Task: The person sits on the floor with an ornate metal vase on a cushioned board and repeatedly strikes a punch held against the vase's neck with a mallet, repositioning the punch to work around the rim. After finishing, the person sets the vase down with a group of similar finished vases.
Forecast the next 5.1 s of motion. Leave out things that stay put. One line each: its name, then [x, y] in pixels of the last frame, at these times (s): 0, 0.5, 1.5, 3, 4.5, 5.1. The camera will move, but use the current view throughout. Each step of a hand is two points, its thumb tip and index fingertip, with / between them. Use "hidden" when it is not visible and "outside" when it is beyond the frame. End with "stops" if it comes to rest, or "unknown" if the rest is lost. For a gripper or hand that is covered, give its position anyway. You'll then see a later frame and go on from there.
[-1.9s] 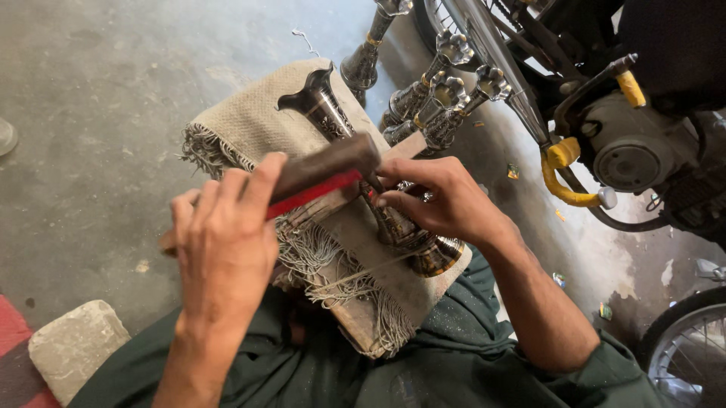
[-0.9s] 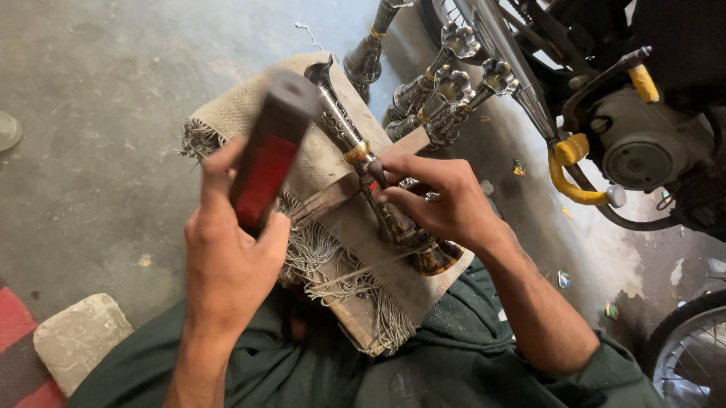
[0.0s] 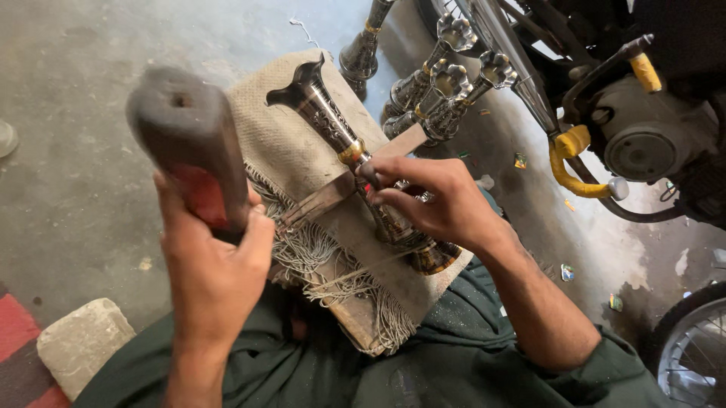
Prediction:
wooden mallet with red stripe: [198, 164] [265, 220] [322, 167] [296, 153] [288, 169] [256, 246]
metal punch with red tip: [370, 179] [418, 166] [381, 180] [378, 176] [381, 170] [449, 155]
left hand: [261, 211]/[220, 142] [276, 253]/[248, 205] [280, 212]/[285, 135] [278, 202]/[279, 128] [271, 204]/[256, 124] [267, 282]/[240, 231]
right hand: [380, 198]/[366, 165] [412, 184]/[409, 161] [389, 200]/[383, 167] [389, 196]/[374, 163] [393, 192]/[377, 159] [438, 174]/[439, 153]

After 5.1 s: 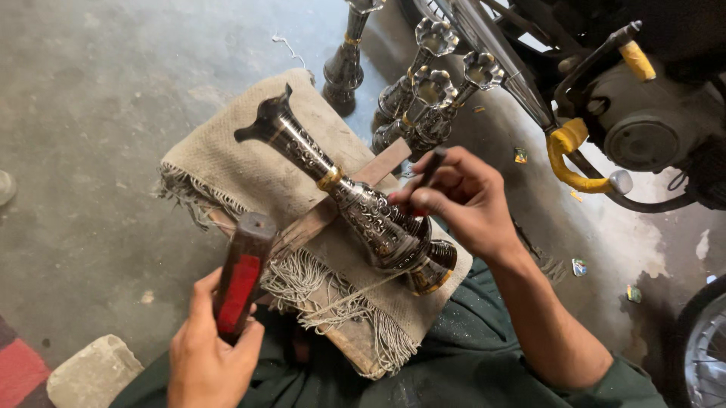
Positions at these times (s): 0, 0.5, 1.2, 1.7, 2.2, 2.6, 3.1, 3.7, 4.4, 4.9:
wooden mallet with red stripe: [242, 281] [270, 252] [274, 253] [288, 380] [361, 321] [264, 277] [272, 188] [288, 155] [250, 131] [270, 200]
metal punch with red tip: [429, 173] [377, 203] [421, 168] [427, 156] [381, 157] [374, 159] [359, 166] [356, 166] [356, 165] [371, 163]
left hand: [255, 317]/[224, 267] [256, 302]/[231, 236] [229, 304]/[228, 230] [350, 344]/[334, 333] [377, 315]/[350, 291] [312, 291]/[283, 271] [260, 247]/[229, 184] [253, 218]/[244, 138] [252, 205]/[244, 122] [273, 252]/[237, 197]
right hand: [419, 193]/[418, 171] [379, 222]/[371, 192] [414, 177]/[410, 157] [422, 174]/[418, 154] [383, 181]/[373, 162] [376, 179]/[365, 157] [367, 188]/[349, 155] [365, 186]/[349, 155] [367, 185]/[349, 151] [380, 186]/[361, 161]

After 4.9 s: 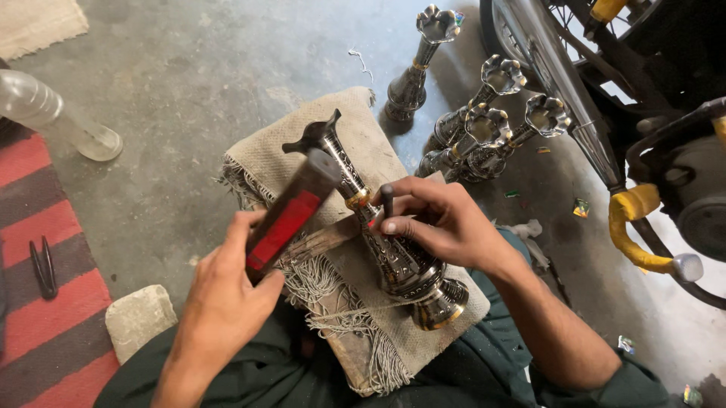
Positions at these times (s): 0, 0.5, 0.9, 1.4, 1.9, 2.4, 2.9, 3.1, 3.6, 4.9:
wooden mallet with red stripe: [288, 219] [303, 176] [327, 190] [326, 188] [325, 183] [323, 174] [307, 152] [301, 165] [311, 189] [343, 398]
left hand: [280, 266]/[260, 210] [282, 232]/[270, 157] [269, 214]/[303, 150] [272, 222]/[297, 156] [280, 216]/[296, 152] [276, 217]/[287, 149] [283, 218]/[292, 149] [275, 216]/[290, 151] [283, 236]/[274, 176] [476, 339]/[483, 318]

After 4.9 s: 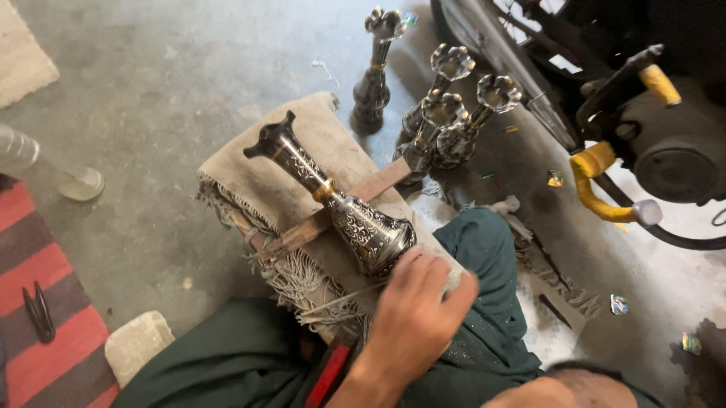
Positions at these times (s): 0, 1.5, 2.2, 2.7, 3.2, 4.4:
wooden mallet with red stripe: [330, 368] [256, 313] [239, 233] [230, 235] [205, 211] [246, 234]
left hand: [448, 296]/[451, 275] [271, 338]/[243, 296] [226, 247]/[215, 197] [226, 253]/[192, 195] [224, 256]/[184, 195] [237, 253]/[219, 196]

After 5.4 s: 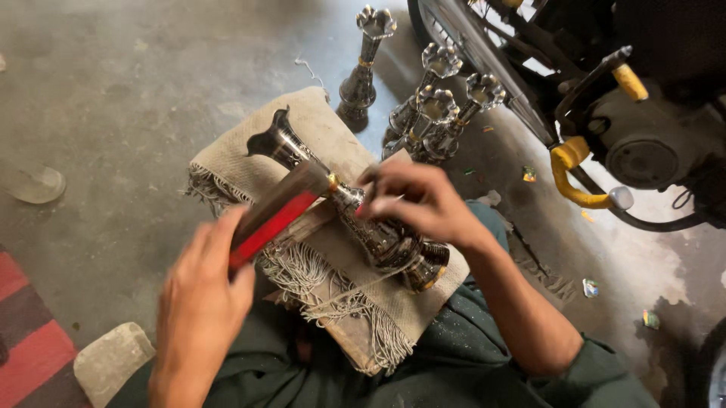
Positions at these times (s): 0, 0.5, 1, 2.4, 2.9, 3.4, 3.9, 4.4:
wooden mallet with red stripe: [272, 221] [348, 346] [365, 336] [295, 211] [294, 166] [282, 178] [310, 183] [282, 151]
metal punch with red tip: [368, 199] [470, 179] [453, 165] [364, 179] [354, 190] [348, 196] [356, 192] [362, 185]
left hand: [243, 274]/[239, 218] [349, 352]/[331, 320] [433, 266]/[451, 230] [296, 263]/[275, 233] [300, 228]/[278, 194] [291, 243]/[264, 188] [281, 254]/[267, 181] [292, 226]/[269, 172]
right hand: [378, 205]/[368, 180] [466, 186]/[461, 173] [449, 175]/[441, 164] [377, 202]/[362, 172] [371, 213]/[351, 185] [369, 217]/[346, 193] [372, 209]/[355, 188] [376, 207]/[359, 179]

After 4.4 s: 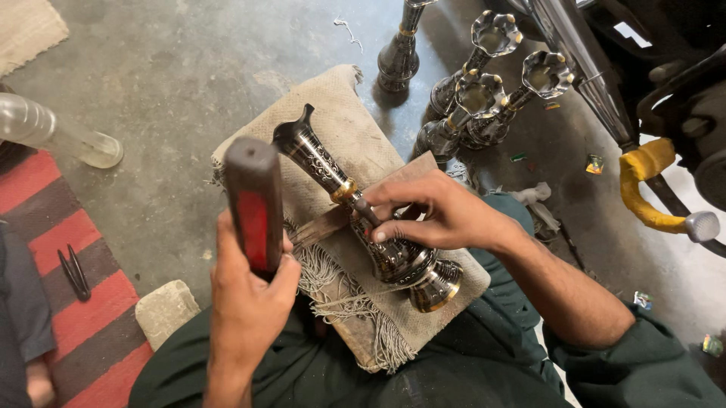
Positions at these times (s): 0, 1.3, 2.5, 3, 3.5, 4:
wooden mallet with red stripe: [256, 212] [276, 243] [307, 199] [330, 204] [318, 206] [321, 206]
left hand: [291, 254]/[266, 201] [294, 278]/[269, 246] [287, 247]/[278, 175] [286, 245]/[275, 173] [281, 249]/[276, 181] [284, 252]/[269, 180]

